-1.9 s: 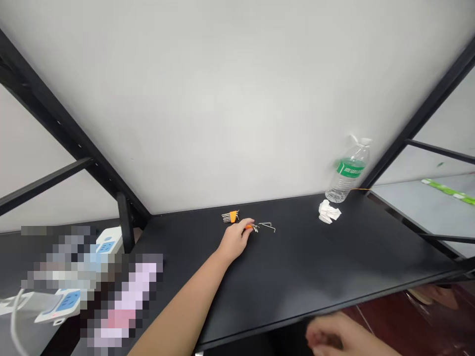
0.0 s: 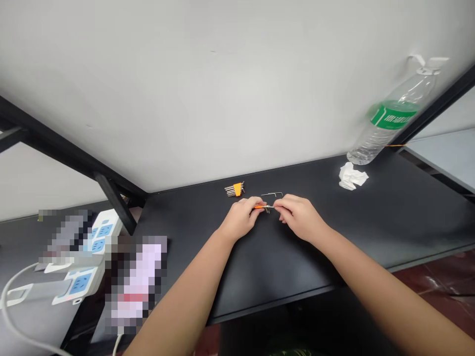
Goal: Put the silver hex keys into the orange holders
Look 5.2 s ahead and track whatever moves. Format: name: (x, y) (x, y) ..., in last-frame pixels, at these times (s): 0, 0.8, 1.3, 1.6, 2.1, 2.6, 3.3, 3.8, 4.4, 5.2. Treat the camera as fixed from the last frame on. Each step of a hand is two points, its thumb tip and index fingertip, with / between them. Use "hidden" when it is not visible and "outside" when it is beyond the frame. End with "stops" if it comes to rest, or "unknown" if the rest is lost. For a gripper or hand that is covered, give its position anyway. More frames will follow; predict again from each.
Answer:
silver hex key: (271, 194) (271, 194) (266, 195) (268, 195) (267, 195) (266, 203) (263, 202) hidden hidden hidden
left hand: (261, 208)/(265, 205) (258, 207)/(262, 203) (256, 205)/(258, 204) (256, 204)/(257, 204) (256, 205)/(258, 204) (255, 204)/(258, 203) (254, 205)/(257, 207) (253, 204)/(255, 208) (255, 205)/(258, 204) (257, 206)/(259, 209)
right hand: (278, 207)/(273, 214) (264, 207)/(260, 212) (274, 194)/(272, 194) (277, 196)/(276, 198) (278, 200)/(275, 203) (275, 205)/(270, 210) (265, 200)/(266, 201) (259, 199)/(260, 203) (271, 196)/(271, 192) (279, 203)/(277, 206)

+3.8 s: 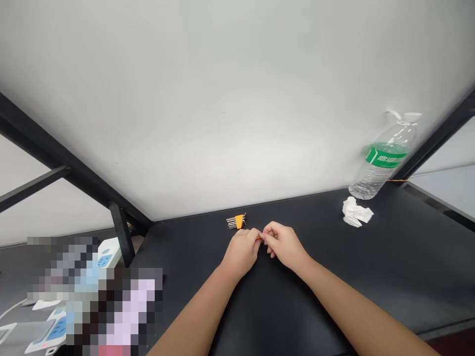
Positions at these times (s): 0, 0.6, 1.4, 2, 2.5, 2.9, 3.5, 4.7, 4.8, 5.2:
orange hex key holder: (259, 238) (260, 238) (260, 240) (260, 240) (260, 239) (264, 240) (265, 241) (266, 241) (267, 241) (272, 227)
small silver hex key: hidden hidden hidden hidden (287, 247) (273, 240) (273, 240) hidden hidden hidden
left hand: (258, 238)/(259, 242) (260, 239)/(262, 239) (261, 240)/(263, 244) (261, 241)/(264, 244) (263, 240)/(264, 243) (265, 242)/(269, 243) (266, 242)/(270, 244) (266, 246)/(262, 239) (264, 243)/(258, 233) (243, 233)/(244, 219)
right hand: (263, 234)/(264, 239) (276, 231)/(276, 225) (284, 239)/(282, 242) (291, 240)/(287, 240) (295, 250)/(295, 250) (282, 246)/(279, 248) (280, 245)/(279, 249) (267, 242)/(263, 240) (269, 238)/(265, 238) (276, 229)/(273, 231)

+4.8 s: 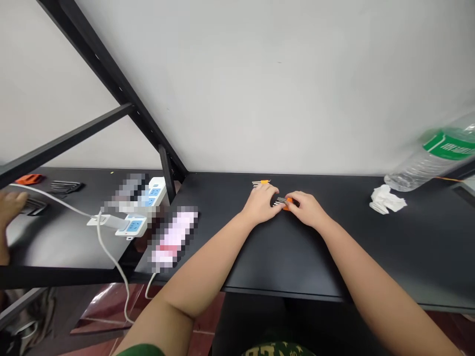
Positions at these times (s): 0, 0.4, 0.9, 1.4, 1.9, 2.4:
orange hex key holder: (286, 203) (294, 192) (288, 177) stops
orange hex key holder: (264, 183) (266, 187) (273, 196) (282, 200) (285, 208) (284, 205)
left hand: (283, 204)/(279, 195) (264, 194)/(267, 182) (273, 206)/(276, 194) (284, 211)/(284, 199) (290, 220)/(291, 207) (287, 214)/(292, 209)
right hand: (288, 201)/(284, 201) (297, 195)/(292, 197) (288, 196)/(283, 187) (286, 196)/(289, 205) (288, 206)/(292, 216) (285, 202)/(288, 214)

